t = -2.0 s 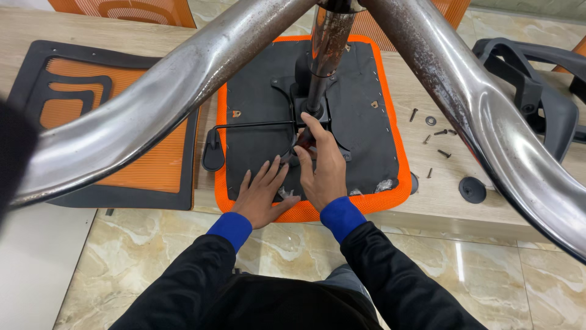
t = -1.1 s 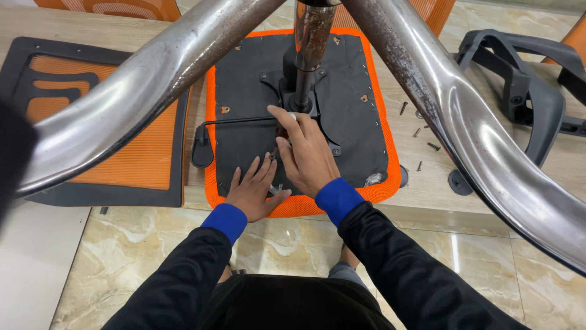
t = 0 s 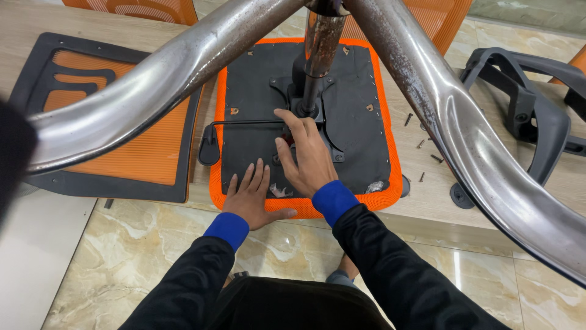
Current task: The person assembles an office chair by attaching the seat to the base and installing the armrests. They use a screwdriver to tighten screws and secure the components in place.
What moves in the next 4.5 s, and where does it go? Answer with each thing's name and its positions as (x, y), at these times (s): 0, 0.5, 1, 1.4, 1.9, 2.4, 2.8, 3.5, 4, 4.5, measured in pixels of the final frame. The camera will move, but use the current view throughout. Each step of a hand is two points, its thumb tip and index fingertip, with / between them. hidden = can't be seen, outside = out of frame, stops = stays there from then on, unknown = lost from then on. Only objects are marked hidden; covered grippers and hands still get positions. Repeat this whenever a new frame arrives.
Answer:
right hand: (280, 142)/(279, 112) (287, 137)/(293, 100) (286, 144)/(282, 110) (286, 139)/(286, 107) (282, 141)/(284, 111) (289, 140)/(287, 102) (290, 137)/(296, 105) (277, 143)/(282, 114) (280, 141)/(283, 110) (286, 134)/(289, 99)

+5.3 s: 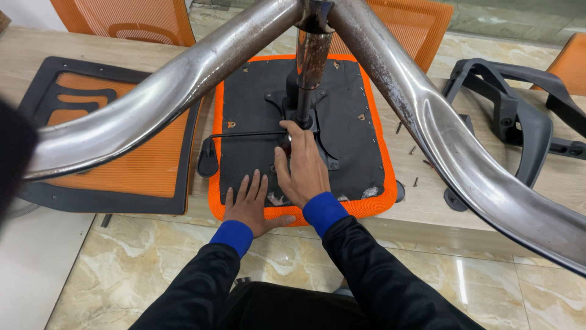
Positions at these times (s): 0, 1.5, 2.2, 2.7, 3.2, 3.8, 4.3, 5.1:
screwdriver with dark red handle: (286, 144) (292, 147) (285, 147) (282, 156) (287, 151) (292, 153) (295, 150) (296, 150)
right hand: (279, 148)/(286, 121) (285, 154)/(291, 131) (279, 154)/(282, 130) (273, 159)/(278, 135) (284, 155)/(286, 127) (284, 160)/(290, 135) (288, 155)/(297, 125) (288, 154)/(296, 125)

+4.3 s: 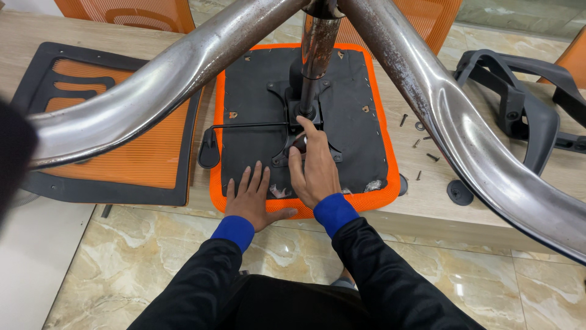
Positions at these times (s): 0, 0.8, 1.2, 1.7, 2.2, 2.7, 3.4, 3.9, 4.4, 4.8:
right hand: (293, 149)/(302, 118) (293, 148)/(301, 118) (288, 149)/(290, 117) (287, 149)/(292, 115) (287, 148)/(293, 121) (286, 147)/(289, 118) (287, 148)/(291, 123) (293, 142)/(297, 107) (293, 150)/(298, 116) (283, 147)/(291, 119)

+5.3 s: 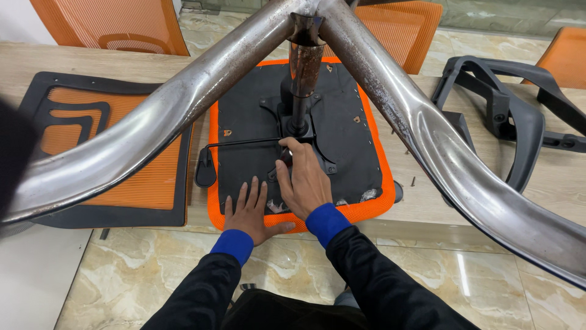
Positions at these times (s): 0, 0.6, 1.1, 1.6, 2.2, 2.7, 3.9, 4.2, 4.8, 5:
right hand: (278, 162)/(284, 139) (280, 165)/(282, 140) (280, 164)/(284, 139) (284, 164)/(286, 137) (288, 165)/(292, 139) (289, 170)/(291, 134) (280, 166)/(286, 138) (283, 165)/(285, 133) (285, 169)/(286, 137) (283, 161)/(284, 128)

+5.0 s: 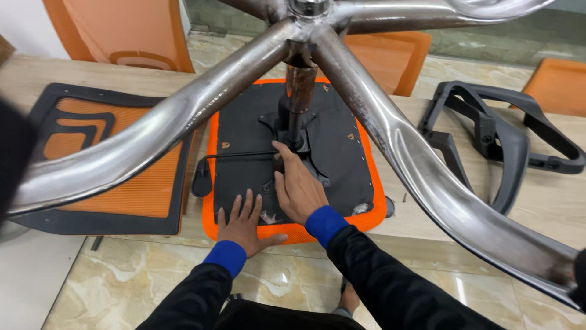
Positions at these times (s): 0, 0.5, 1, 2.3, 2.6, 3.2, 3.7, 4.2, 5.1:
screwdriver with dark red handle: (278, 164) (278, 163) (283, 170) (277, 179) (278, 172) (283, 172) (283, 166) (277, 163) (286, 172)
right hand: (277, 174)/(279, 142) (275, 169)/(274, 139) (282, 180)/(282, 155) (268, 183)/(273, 168) (275, 180)/(276, 157) (276, 179)/(283, 161) (277, 170)/(284, 155) (269, 167)/(273, 145) (286, 172)/(294, 142)

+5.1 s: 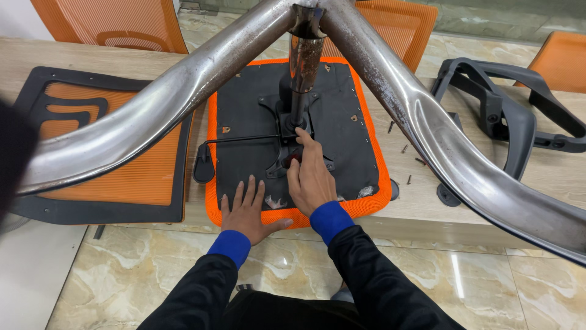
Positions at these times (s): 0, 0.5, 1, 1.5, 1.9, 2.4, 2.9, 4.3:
screwdriver with dark red handle: (292, 159) (283, 157) (272, 157) (272, 160) (271, 157) (272, 158) (262, 157) (278, 148)
left hand: (292, 226)/(261, 183) (279, 183)/(252, 152) (273, 166)/(270, 154) (274, 165)/(267, 154) (272, 166)/(270, 149) (269, 168)/(266, 156) (263, 169)/(260, 152) (281, 208)/(260, 184)
right hand: (291, 159)/(300, 128) (275, 162)/(278, 133) (272, 168)/(268, 132) (270, 165)/(268, 148) (272, 165)/(263, 143) (270, 164)/(269, 147) (268, 168)/(256, 145) (267, 152)/(279, 138)

